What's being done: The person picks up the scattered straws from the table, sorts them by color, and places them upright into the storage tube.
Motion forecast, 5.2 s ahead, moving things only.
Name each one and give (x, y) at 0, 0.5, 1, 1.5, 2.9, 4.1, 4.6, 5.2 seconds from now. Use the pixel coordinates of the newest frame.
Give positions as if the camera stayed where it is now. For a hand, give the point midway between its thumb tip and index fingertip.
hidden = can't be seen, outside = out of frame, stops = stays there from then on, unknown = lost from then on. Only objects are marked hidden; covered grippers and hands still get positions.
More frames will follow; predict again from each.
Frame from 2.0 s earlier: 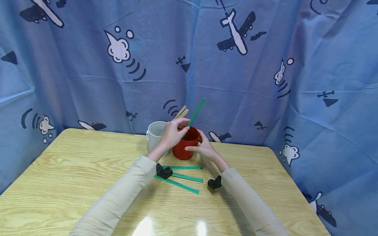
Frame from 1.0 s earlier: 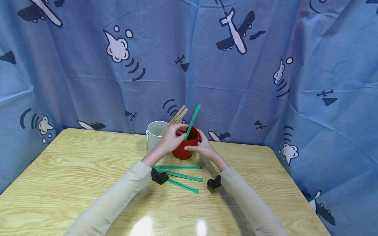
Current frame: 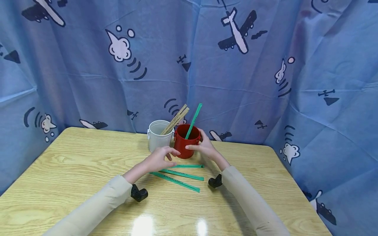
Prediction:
green straw: (174, 181) (174, 181) (174, 181) (172, 180) (175, 155) (181, 119) (185, 105) (194, 111)
left hand: (185, 159) (181, 173) (178, 177) (178, 178) (180, 156) (188, 119) (191, 106) (198, 113)

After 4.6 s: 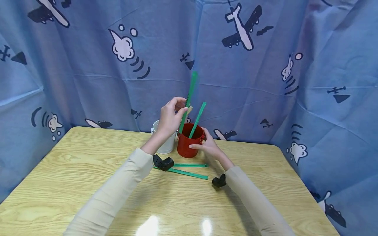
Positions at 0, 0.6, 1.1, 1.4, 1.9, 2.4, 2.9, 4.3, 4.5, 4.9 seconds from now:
green straw: (188, 104) (198, 110) (199, 117) (195, 124) stops
green straw: (181, 172) (181, 172) (181, 172) (181, 172) (181, 172) (181, 172) (181, 172) (179, 157) (178, 152) (183, 133)
left hand: (194, 105) (201, 112) (204, 118) (202, 118) (198, 135) (189, 159) (182, 168) (180, 159) (182, 154) (187, 138)

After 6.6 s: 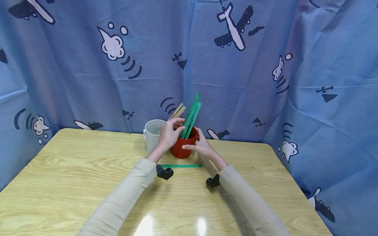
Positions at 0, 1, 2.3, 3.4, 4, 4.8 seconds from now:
green straw: (190, 119) (196, 133) stops
left hand: (192, 123) (188, 128) (180, 159) (179, 164) (176, 166) (170, 163)

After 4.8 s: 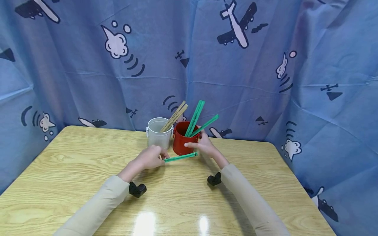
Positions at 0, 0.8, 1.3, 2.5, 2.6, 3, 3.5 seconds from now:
green straw with a dark tip: (168, 160) (173, 145) (183, 121) (189, 113) (191, 116) (198, 129) (198, 129)
left hand: (172, 161) (181, 145) (190, 122) (194, 116) (195, 117) (197, 121) (189, 122)

